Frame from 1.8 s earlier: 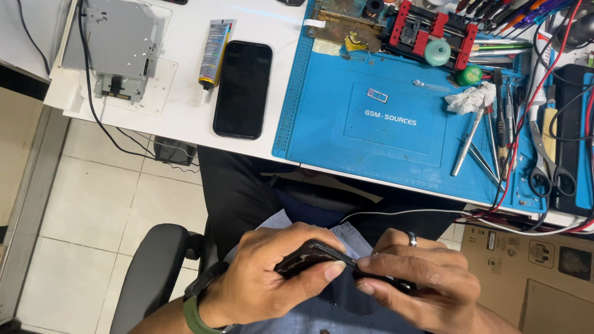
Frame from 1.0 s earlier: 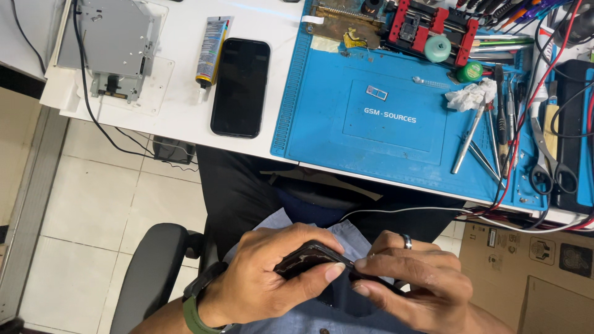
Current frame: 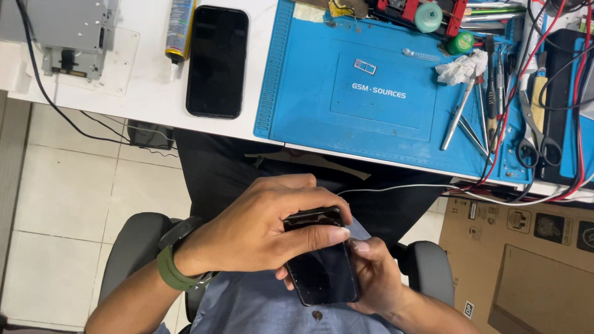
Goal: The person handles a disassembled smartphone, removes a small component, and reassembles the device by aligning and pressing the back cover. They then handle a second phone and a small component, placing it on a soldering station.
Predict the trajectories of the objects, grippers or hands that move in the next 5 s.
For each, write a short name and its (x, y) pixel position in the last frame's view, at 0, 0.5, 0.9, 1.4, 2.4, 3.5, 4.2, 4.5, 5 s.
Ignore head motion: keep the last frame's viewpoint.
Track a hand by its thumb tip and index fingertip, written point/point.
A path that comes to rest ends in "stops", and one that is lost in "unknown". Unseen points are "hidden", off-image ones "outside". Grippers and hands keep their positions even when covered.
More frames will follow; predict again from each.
black smartphone with cracked screen: (322, 262) (325, 266) (328, 270) (330, 274) (331, 279) (334, 283) (354, 238) (341, 250) (338, 258)
left hand: (341, 239)/(348, 228) (348, 245)/(354, 234) (352, 252)/(360, 239) (355, 258)/(363, 245) (358, 263)/(365, 252) (364, 270)/(369, 258) (325, 253)/(330, 245) (318, 263)/(315, 221) (311, 252)/(308, 226)
right hand: (356, 246)/(290, 260) (358, 256)/(296, 261) (362, 261)/(301, 264) (364, 267)/(307, 278) (365, 270)/(304, 268) (369, 274)/(310, 269) (379, 250)/(388, 237) (375, 263)/(390, 248) (367, 271)/(385, 258)

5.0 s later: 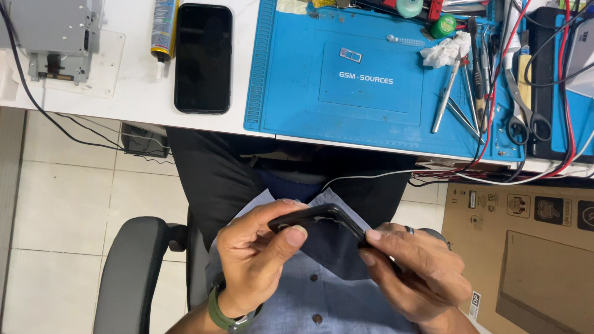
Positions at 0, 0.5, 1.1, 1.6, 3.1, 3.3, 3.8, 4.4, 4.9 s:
black smartphone with cracked screen: (329, 239) (330, 239) (330, 238) (325, 237) (300, 211) (303, 209) (308, 220) (327, 305) (324, 270)
left hand: (302, 235)/(299, 211) (304, 240)/(299, 214) (304, 236)/(299, 212) (296, 227)/(293, 206) (280, 171)/(284, 160) (284, 170)/(288, 159) (290, 186)/(293, 173) (325, 272)/(329, 244) (331, 229)/(335, 214)
right hand: (360, 251)/(376, 236) (364, 255)/(381, 239) (363, 254)/(379, 239) (355, 250)/(371, 236) (336, 260)/(314, 238) (341, 262)/(320, 248) (339, 274)/(323, 259) (351, 333)/(341, 326) (360, 283)/(359, 279)

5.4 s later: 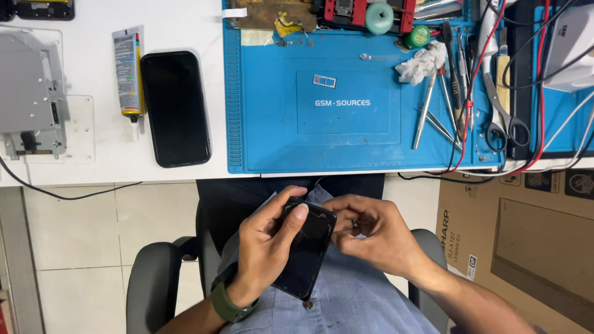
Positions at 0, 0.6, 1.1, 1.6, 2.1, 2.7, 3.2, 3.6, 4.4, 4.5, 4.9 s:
black smartphone with cracked screen: (303, 250) (311, 235) (327, 252) (330, 259) (330, 262) (338, 253) (244, 132) (247, 119) (302, 217) (309, 233) (338, 257)
black phone back cover: hidden hidden hidden hidden hidden hidden (252, 134) (258, 110) hidden hidden hidden
left hand: (304, 215)/(307, 200) (317, 216)/(317, 190) (343, 255)/(342, 202) (346, 259)/(340, 218) (347, 265)/(340, 228) (352, 260)/(353, 197) (259, 124)/(181, 97) (286, 111)/(162, 55) (328, 237)/(268, 169) (337, 258)/(280, 193) (377, 269)/(325, 205)
right hand: (343, 241)/(320, 221) (357, 238)/(333, 229) (372, 277)/(342, 264) (370, 285)/(346, 272) (375, 282)/(351, 279) (359, 260)/(347, 251) (315, 179)/(318, 157) (314, 184)/(311, 163) (335, 232)/(328, 218) (340, 242)/(333, 228) (376, 240)/(361, 213)

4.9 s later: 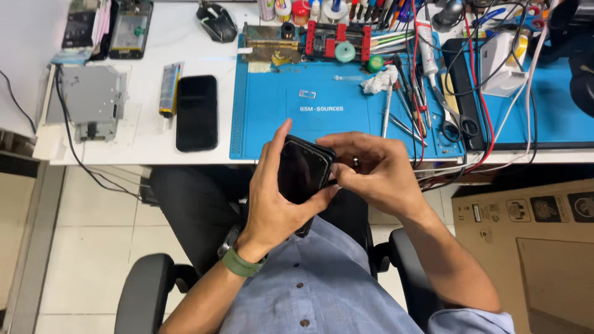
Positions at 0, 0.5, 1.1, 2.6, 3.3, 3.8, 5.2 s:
black smartphone with cracked screen: (303, 178) (301, 93) (263, 95) (291, 81) (301, 85) (305, 86) (256, 99)
black phone back cover: hidden (311, 96) (340, 83) (291, 27) (291, 27) (291, 27) (311, 96)
left hand: (335, 188)/(287, 122) (316, 81)/(284, 60) (264, 81)/(266, 71) (315, 147)/(278, 62) (324, 152)/(285, 67) (328, 154)/(289, 66) (274, 120)/(242, 89)
right hand: (335, 169)/(320, 143) (317, 147)/(314, 106) (357, 119)/(351, 96) (306, 88)/(300, 48) (316, 95)/(311, 55) (322, 97)/(316, 54) (309, 136)/(337, 89)

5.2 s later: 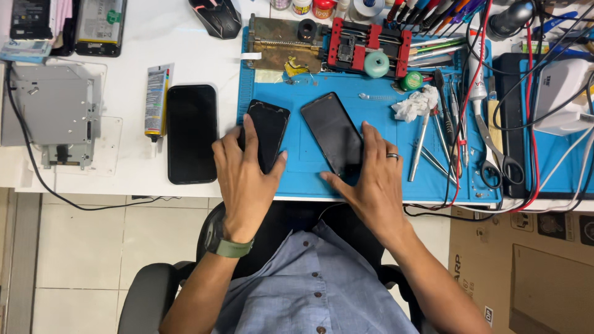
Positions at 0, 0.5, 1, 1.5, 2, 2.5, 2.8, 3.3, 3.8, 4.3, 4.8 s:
black phone back cover: (333, 135) (352, 143) (347, 172) (348, 176) (352, 177) (353, 176) (349, 175) (355, 176) stops
tiny thin phone component: hidden hidden hidden hidden hidden hidden hidden (352, 186) (364, 214) (378, 239) (445, 205)
silver metal craft knife: (419, 148) (419, 148) (419, 148) (419, 148) (419, 148) (419, 148) (419, 148) (419, 148) (429, 126) (424, 255) (489, 226)
crumpled white tissue: (415, 103) (415, 103) (415, 103) (415, 103) (415, 103) (415, 103) (415, 103) (415, 103) (415, 103) (313, 200) (233, 277)
left hand: (286, 158)/(249, 122) (340, 204)/(327, 173) (331, 167)/(334, 161) (327, 168)/(329, 161) (324, 173)/(327, 163) (321, 170)/(328, 163) (319, 175)/(321, 169) (351, 189)/(353, 192) (354, 218)/(357, 210) (369, 245)/(373, 232) (290, 276)/(291, 261)
right hand: (327, 179)/(366, 129) (336, 191)/(394, 180) (356, 194)/(354, 181) (349, 179)/(342, 170) (341, 177)/(350, 161) (332, 175)/(342, 153) (334, 172)/(339, 148) (355, 198)/(377, 163) (423, 137)/(441, 117) (377, 251)/(390, 235) (451, 209)/(453, 209)

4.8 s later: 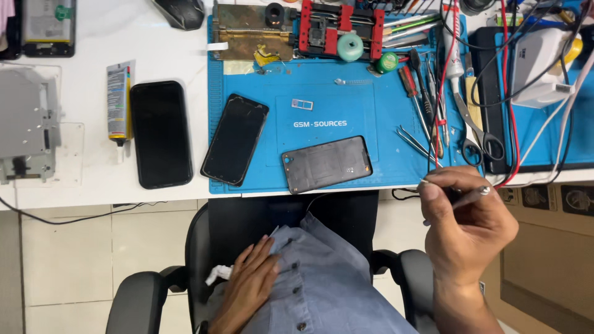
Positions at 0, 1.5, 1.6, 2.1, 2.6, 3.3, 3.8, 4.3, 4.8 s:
tiny thin phone component: (423, 181) (366, 199) (370, 208) (358, 234) (353, 242) (354, 248) (356, 244) (353, 243) (353, 238)
silver metal craft knife: (467, 199) (414, 217) (424, 219) (365, 239) (362, 242) (362, 248) (361, 244) (358, 243) (364, 240)
crumpled white tissue: (219, 274) (386, 77) stops
left hand: (277, 266)/(278, 252) (362, 207)/(363, 205) (361, 210)/(361, 211) (352, 233)/(351, 227) (350, 242)/(347, 238) (353, 252)/(350, 246) (352, 250)/(351, 240) (350, 249)/(349, 240) (347, 247)/(344, 236)
right hand: (429, 184)/(431, 184) (375, 203)/(381, 200) (384, 228)/(394, 193) (362, 258)/(374, 238) (360, 261)/(373, 250) (355, 263)/(374, 254) (356, 262)/(372, 250) (351, 264)/(365, 249) (364, 261)/(377, 242)

